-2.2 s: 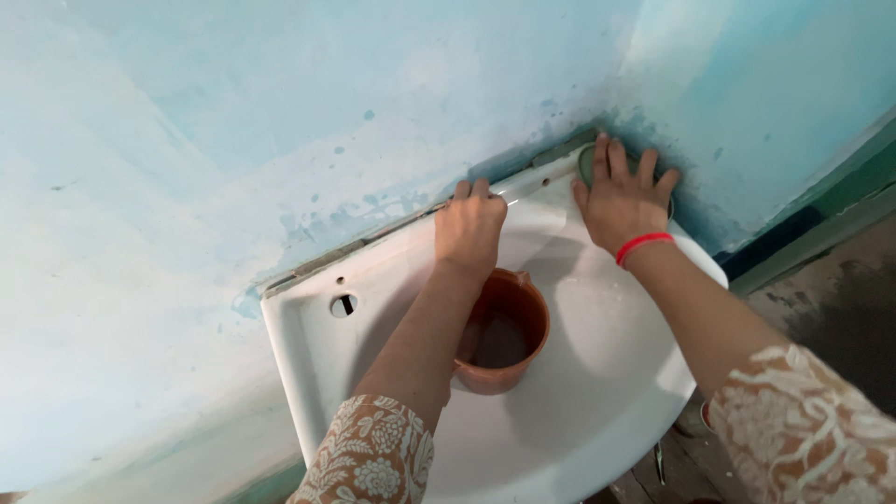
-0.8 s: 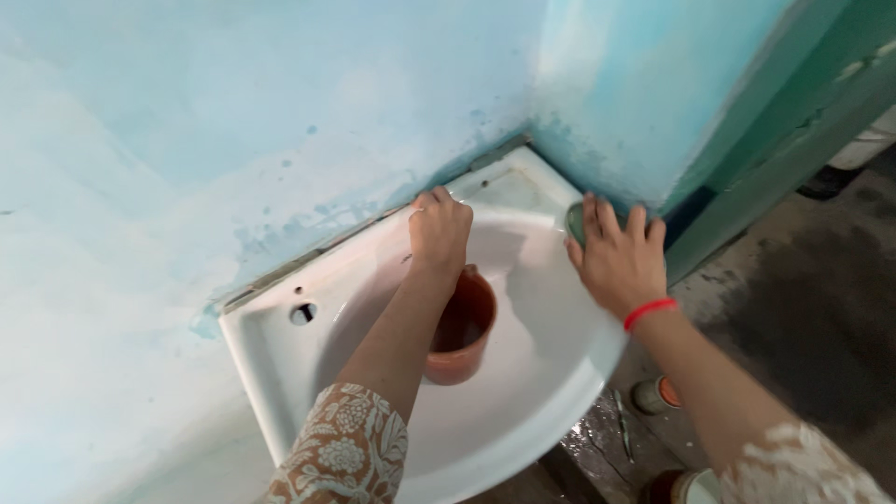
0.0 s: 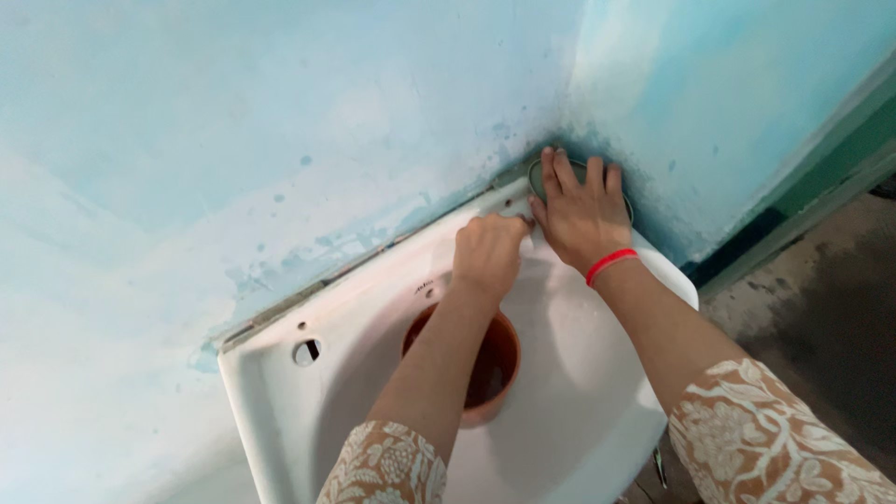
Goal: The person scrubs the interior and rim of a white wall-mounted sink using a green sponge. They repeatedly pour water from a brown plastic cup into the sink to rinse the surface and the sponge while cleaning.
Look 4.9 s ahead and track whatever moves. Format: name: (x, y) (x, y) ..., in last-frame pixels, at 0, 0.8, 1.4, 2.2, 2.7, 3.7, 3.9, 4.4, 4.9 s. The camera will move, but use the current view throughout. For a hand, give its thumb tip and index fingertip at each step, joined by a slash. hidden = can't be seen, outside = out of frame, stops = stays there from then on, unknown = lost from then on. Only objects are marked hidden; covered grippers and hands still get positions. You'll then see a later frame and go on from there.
green oval scrub brush: (578, 193) (685, 300) (698, 328) (698, 296) (707, 399) (700, 314) (678, 357) (649, 412) (664, 353)
left hand: (504, 244)/(524, 233) (579, 290)/(602, 256) (658, 295)/(633, 291) (643, 270)/(649, 283) (621, 273)/(635, 291) (645, 266)/(644, 292) (636, 265)/(649, 285) (658, 277)/(629, 280) (584, 285)/(596, 339)
right hand: (536, 200)/(551, 149) (634, 301)/(672, 256) (684, 314)/(707, 288) (679, 305)/(713, 275) (656, 380)/(684, 346) (646, 310)/(690, 271) (620, 341)/(661, 293) (597, 399)/(639, 355) (623, 359)/(663, 306)

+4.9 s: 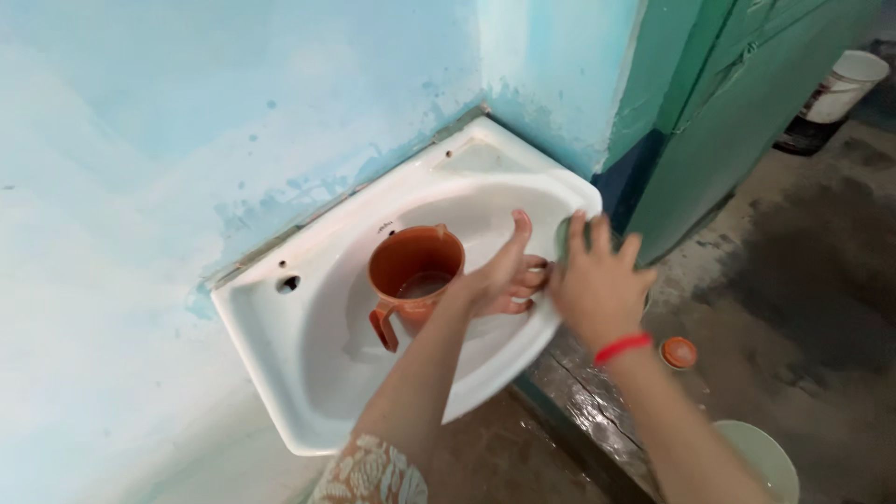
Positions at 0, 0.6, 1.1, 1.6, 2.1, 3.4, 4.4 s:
green oval scrub brush: (591, 255) (598, 250) (606, 259) (616, 214) (622, 238) (561, 264) (569, 219)
left hand: (515, 210)/(545, 268) (581, 326)/(574, 288) (571, 325)/(552, 233) (574, 318)/(551, 224) (557, 304)/(558, 268) (485, 260)/(500, 244) (467, 291)/(450, 281)
right hand: (561, 268)/(582, 216) (562, 261)/(600, 214) (570, 264)/(613, 228) (573, 223)/(591, 203) (569, 258)/(599, 222) (532, 283)/(531, 253) (546, 247)/(536, 224)

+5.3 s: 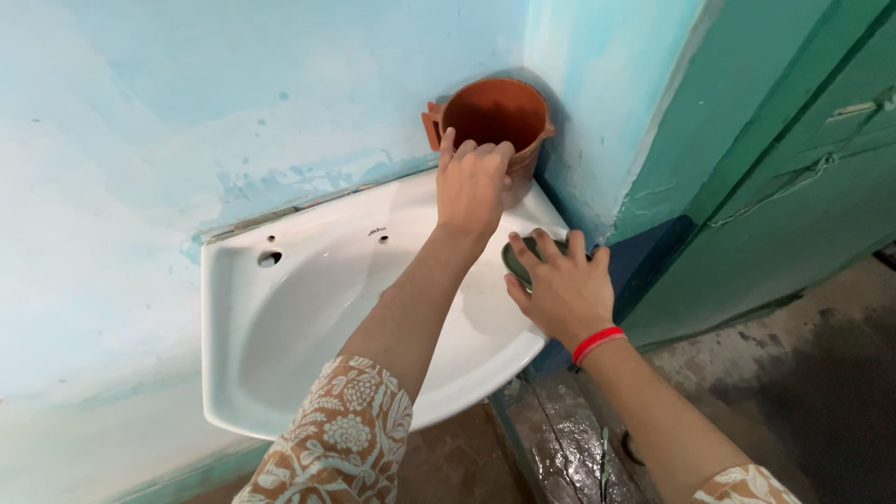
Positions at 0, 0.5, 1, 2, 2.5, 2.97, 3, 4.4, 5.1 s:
green oval scrub brush: (546, 262) (550, 255) (454, 351) (288, 392) (273, 283) (271, 301) (281, 323) (259, 244) (257, 229)
brown plastic mug: (494, 137) (500, 141) (516, 134) stops
left hand: (498, 177)/(501, 171) (491, 194)/(506, 162) (417, 235)/(413, 183) (283, 289)/(215, 277) (210, 262)/(245, 276) (217, 260)/(239, 271) (213, 259)/(237, 271) (196, 264)/(237, 279) (226, 225)/(246, 229)
right hand: (515, 277)/(517, 236) (518, 273)/(520, 231) (434, 380)/(429, 350) (271, 431)/(252, 383) (245, 315)/(243, 293) (288, 334)/(279, 308) (298, 342)/(287, 318) (261, 297)/(255, 271) (253, 266)/(238, 223)

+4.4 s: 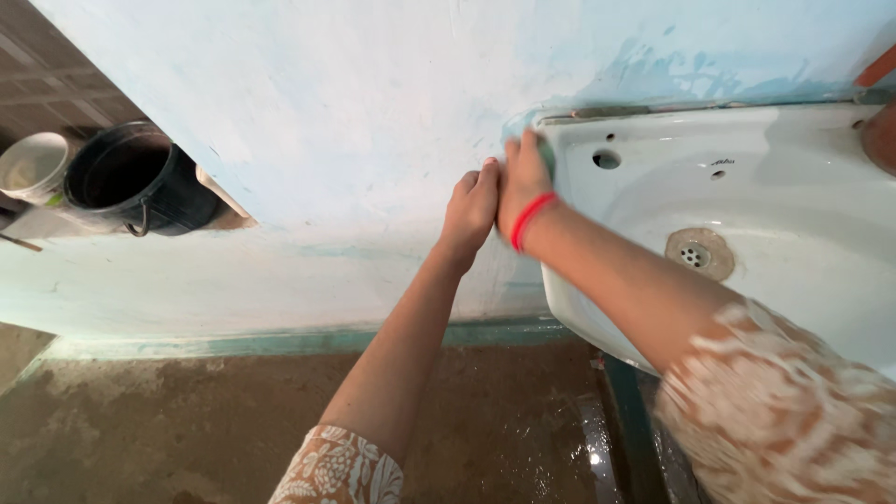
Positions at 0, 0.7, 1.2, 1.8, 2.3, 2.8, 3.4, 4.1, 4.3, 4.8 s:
green oval scrub brush: (540, 161) (571, 146) (573, 198) (630, 313) (767, 362) outside (871, 406) (728, 400) (627, 376) (631, 379)
left hand: (488, 162)/(500, 191) (551, 131)/(528, 140) (533, 171)/(546, 187) (588, 224)/(574, 195) (570, 270)/(586, 205) (600, 329)/(596, 311) (616, 329)/(583, 341) (631, 328)/(595, 336) (618, 332)/(602, 330) (635, 337)/(631, 317)
right hand: (523, 219)/(516, 188) (549, 185)/(550, 132) (540, 217)/(552, 170) (586, 319)/(607, 291) (705, 356)/(747, 326) outside (844, 453)/(804, 409) (789, 423)/(692, 418) (623, 403)/(586, 390) (634, 398)/(592, 393)

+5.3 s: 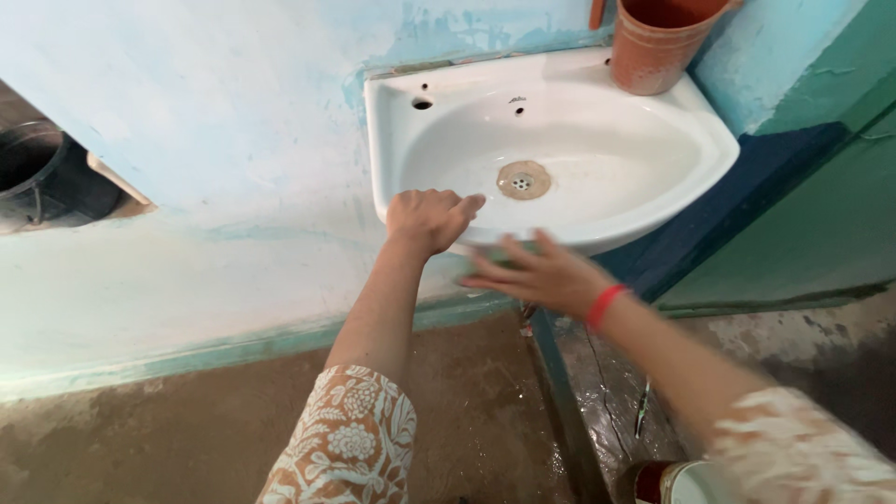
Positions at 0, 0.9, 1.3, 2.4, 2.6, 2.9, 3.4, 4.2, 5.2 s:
green oval scrub brush: (504, 260) (384, 227) (389, 182) (410, 78) (462, 80) (444, 85) (534, 199) stops
brown plastic mug: (661, 39) (661, 39) (661, 39) (661, 39) (661, 39) (661, 39) (661, 39) (676, 14) (485, 123)
left hand: (474, 199)/(458, 224) (325, 116)/(339, 118) (314, 116)/(328, 120) (404, 76)/(374, 53) (434, 121)/(392, 86) (405, 132)/(364, 92) (404, 135)/(384, 92) (535, 99)/(530, 76) (423, 80)/(443, 81)
right hand: (523, 270)/(463, 277) (411, 237)/(411, 220) (401, 213)/(407, 197) (423, 121)/(422, 100) (464, 110)/(471, 77) (451, 127)/(450, 99) (522, 227)/(537, 207) (630, 50)/(656, 53) (467, 33)/(480, 55)

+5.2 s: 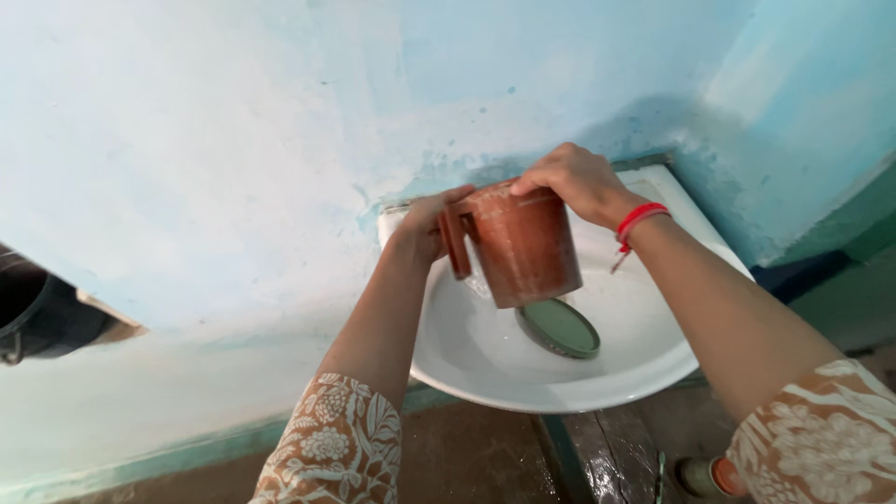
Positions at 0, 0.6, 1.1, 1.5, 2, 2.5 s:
brown plastic mug: (519, 242) (530, 235) (630, 235) (564, 241) (616, 283) (773, 341)
left hand: (454, 192)/(471, 190) (476, 171)/(505, 186) (593, 175)/(587, 210) (529, 173)/(546, 192) (611, 234)/(616, 231) (741, 310)/(763, 262)
right hand: (516, 187)/(525, 199) (559, 174)/(539, 178) (675, 180)/(623, 191) (612, 197)/(591, 199) (671, 275)/(653, 263) (785, 397)/(781, 379)

